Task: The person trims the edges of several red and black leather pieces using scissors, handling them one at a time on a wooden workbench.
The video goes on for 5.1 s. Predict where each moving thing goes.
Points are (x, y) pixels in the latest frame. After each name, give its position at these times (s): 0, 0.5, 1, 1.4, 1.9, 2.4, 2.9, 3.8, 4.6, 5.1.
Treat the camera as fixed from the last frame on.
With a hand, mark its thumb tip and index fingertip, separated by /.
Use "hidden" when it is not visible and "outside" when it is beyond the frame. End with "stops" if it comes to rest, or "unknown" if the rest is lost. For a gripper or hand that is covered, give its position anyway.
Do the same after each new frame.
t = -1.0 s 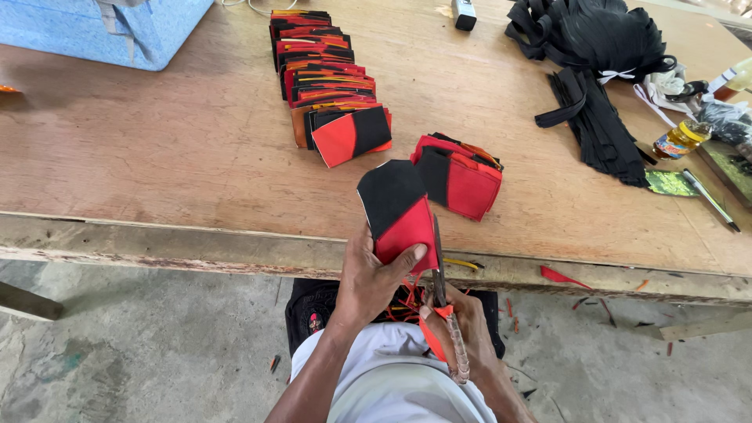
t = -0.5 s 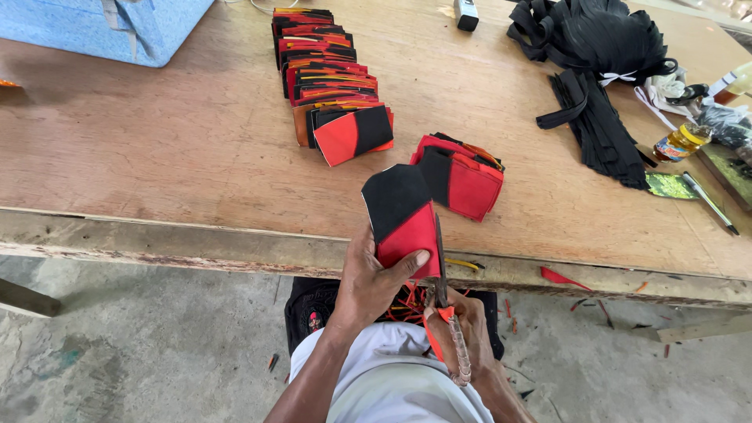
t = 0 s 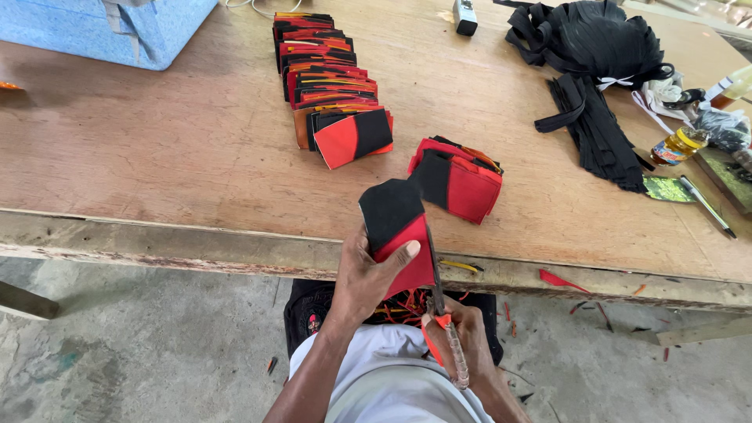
red and black leather piece: (398, 233) (406, 239) (406, 242) (402, 260) (408, 267) (408, 270) (408, 272) (413, 286) (423, 297) (388, 198)
scissors with orange wrapped handles: (441, 310) (442, 298) (443, 302) (440, 314) (443, 312) (446, 308) (444, 309) (444, 311) (462, 303) (460, 306)
left hand: (418, 246)/(409, 212) (424, 252)/(408, 215) (424, 256)/(413, 219) (407, 235)/(408, 222) (414, 241)/(413, 224) (416, 246)/(414, 225) (419, 249)/(417, 231) (428, 263)/(428, 243) (422, 274)/(422, 262) (391, 234)/(388, 214)
right hand: (424, 315)/(434, 328) (420, 297)/(424, 300) (428, 305)/(428, 313) (425, 320)/(430, 327) (425, 319)/(427, 322) (422, 312)/(431, 310) (422, 312)/(431, 316) (424, 318)/(426, 323) (444, 306)/(445, 315) (441, 311)/(453, 328)

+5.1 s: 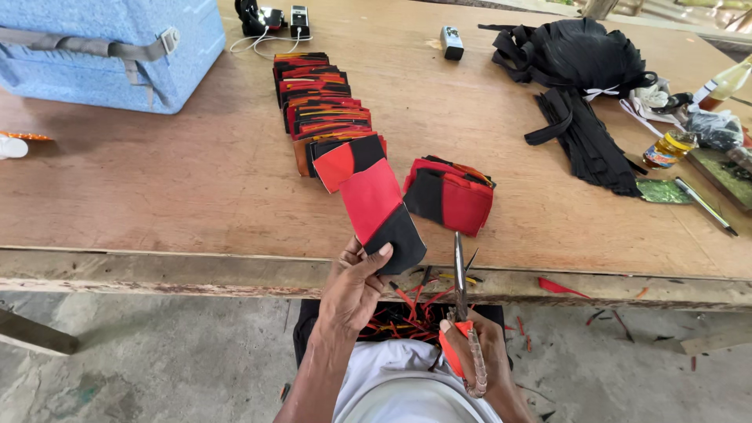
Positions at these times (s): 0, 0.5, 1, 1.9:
red and black leather piece: (382, 217) (364, 235) (375, 240) (381, 246)
scissors with orange wrapped handles: (462, 317) (443, 321) (440, 314) (443, 311)
left hand: (386, 250)/(383, 232) (381, 244)/(372, 227) (399, 246)/(395, 232) (412, 250)/(400, 236)
right hand: (444, 323)/(457, 340) (426, 329)/(435, 336) (424, 323)/(427, 319) (427, 319)/(432, 310)

